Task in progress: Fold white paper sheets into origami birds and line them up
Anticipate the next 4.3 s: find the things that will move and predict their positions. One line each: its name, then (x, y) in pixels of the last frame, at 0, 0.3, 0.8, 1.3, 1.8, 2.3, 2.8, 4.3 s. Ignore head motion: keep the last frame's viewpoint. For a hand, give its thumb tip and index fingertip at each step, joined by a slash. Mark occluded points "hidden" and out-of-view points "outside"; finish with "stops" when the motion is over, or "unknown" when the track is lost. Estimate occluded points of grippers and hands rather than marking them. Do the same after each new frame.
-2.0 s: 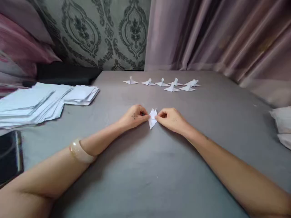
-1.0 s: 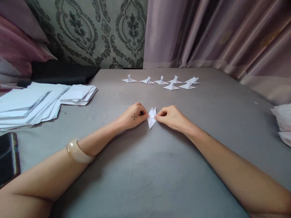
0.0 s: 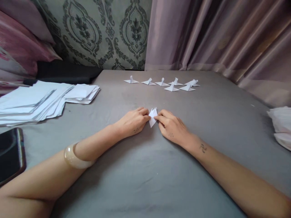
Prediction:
white origami bird: (153, 117) (152, 117) (153, 117) (153, 117) (153, 116) (155, 111) (153, 119) (153, 116)
left hand: (145, 119)/(148, 123) (144, 117)/(148, 121) (145, 119)/(150, 122) (158, 129)/(151, 122) (153, 115)/(150, 119) (154, 109)/(152, 110) (150, 117)/(147, 122) (151, 118)/(147, 122)
right hand: (161, 121)/(153, 121) (160, 122)/(154, 120) (162, 122)/(155, 122) (165, 120)/(160, 122) (161, 118)/(152, 116) (157, 109)/(156, 110) (158, 116)/(157, 114) (157, 117)/(159, 120)

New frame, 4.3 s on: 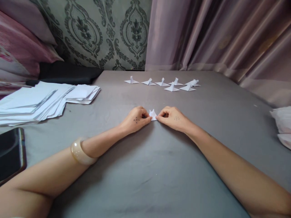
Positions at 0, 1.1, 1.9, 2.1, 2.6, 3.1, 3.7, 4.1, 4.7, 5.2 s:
white origami bird: (153, 116) (153, 115) (153, 115) (153, 116) (153, 118) (152, 122) stops
left hand: (151, 118)/(147, 122) (148, 124)/(151, 125) (143, 118)/(147, 115) (143, 117)/(146, 111) (145, 117)/(147, 110) (152, 122)/(151, 117) (151, 122)/(150, 121) (151, 123)/(147, 124) (151, 122)/(146, 125) (152, 121)/(145, 124)
right hand: (157, 117)/(159, 120) (160, 121)/(155, 122) (164, 120)/(159, 114) (164, 121)/(157, 113) (163, 122)/(156, 123) (156, 126)/(154, 128) (159, 125)/(158, 120) (157, 123)/(155, 125) (157, 121)/(156, 124) (155, 121)/(156, 123)

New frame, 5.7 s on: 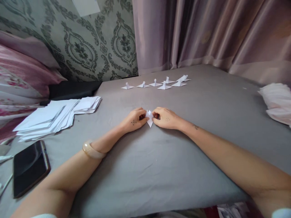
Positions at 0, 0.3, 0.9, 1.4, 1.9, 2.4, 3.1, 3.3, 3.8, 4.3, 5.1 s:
left hand: (147, 118)/(143, 121) (140, 119)/(146, 114) (136, 110)/(139, 108) (143, 115)/(147, 110) (149, 116)/(149, 117) stops
right hand: (154, 119)/(153, 119) (162, 113)/(156, 110) (159, 115)/(154, 113) (153, 119)/(153, 118) (153, 116)/(154, 114) (152, 116)/(151, 116) (149, 113)/(152, 116) (150, 113)/(153, 116) (148, 113)/(153, 116) (149, 114)/(154, 116) (152, 115)/(153, 114)

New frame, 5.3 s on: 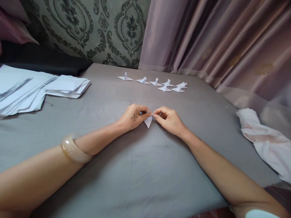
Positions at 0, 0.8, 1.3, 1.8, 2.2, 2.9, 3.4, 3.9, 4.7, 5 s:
white origami bird: (148, 121) (148, 116) (146, 113) (148, 112) (148, 116) stops
left hand: (150, 114)/(151, 117) (145, 115)/(144, 113) (137, 111)/(142, 109) (144, 115)/(143, 114) (149, 114)/(148, 114) stops
right hand: (154, 116)/(154, 116) (157, 113)/(157, 113) (155, 116)/(154, 117) (151, 117)/(151, 117) (151, 115)/(151, 114) (151, 115)/(149, 114) (149, 111)/(151, 117) stops

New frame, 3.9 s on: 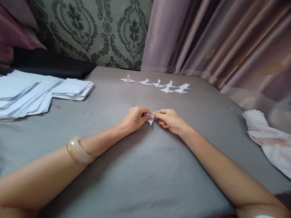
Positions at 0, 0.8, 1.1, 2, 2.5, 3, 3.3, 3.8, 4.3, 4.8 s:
white origami bird: (151, 119) (150, 120) (150, 120) (152, 119) (153, 118) (142, 106) (136, 101) (137, 102) (153, 89) (154, 88)
left hand: (151, 117)/(151, 118) (150, 116)/(150, 118) (150, 117)/(152, 117) (152, 117)/(153, 119) (153, 117)/(154, 120) (141, 103)/(141, 105) (139, 104)/(134, 94) (134, 102)/(133, 102) (153, 91)/(150, 92) (152, 89)/(150, 91)
right hand: (152, 114)/(155, 118) (152, 113)/(155, 117) (151, 115)/(155, 118) (153, 117)/(157, 118) (155, 117)/(159, 119) (158, 108)/(159, 111) (157, 109)/(158, 113) (157, 110)/(157, 114) stops

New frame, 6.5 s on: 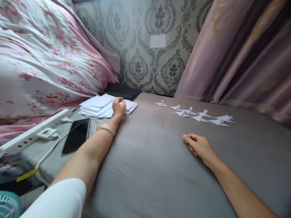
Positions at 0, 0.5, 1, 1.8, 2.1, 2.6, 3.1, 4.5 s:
small white paper sheet: (129, 105) (129, 104) (129, 105) (171, 120) (178, 138) (173, 137) stops
left hand: (122, 101)/(124, 100) (132, 108)/(126, 102) (130, 107)/(127, 105) (166, 113)/(169, 117) (175, 126)/(177, 135) (165, 128)/(165, 126) (167, 128)/(169, 125) (168, 139)/(163, 141)
right hand: (183, 135)/(183, 141) (183, 135)/(182, 141) (182, 134)/(182, 140) (191, 128)/(185, 135) (184, 133)/(182, 134) (186, 141)/(182, 126) (182, 143)/(175, 139) (181, 139)/(182, 144)

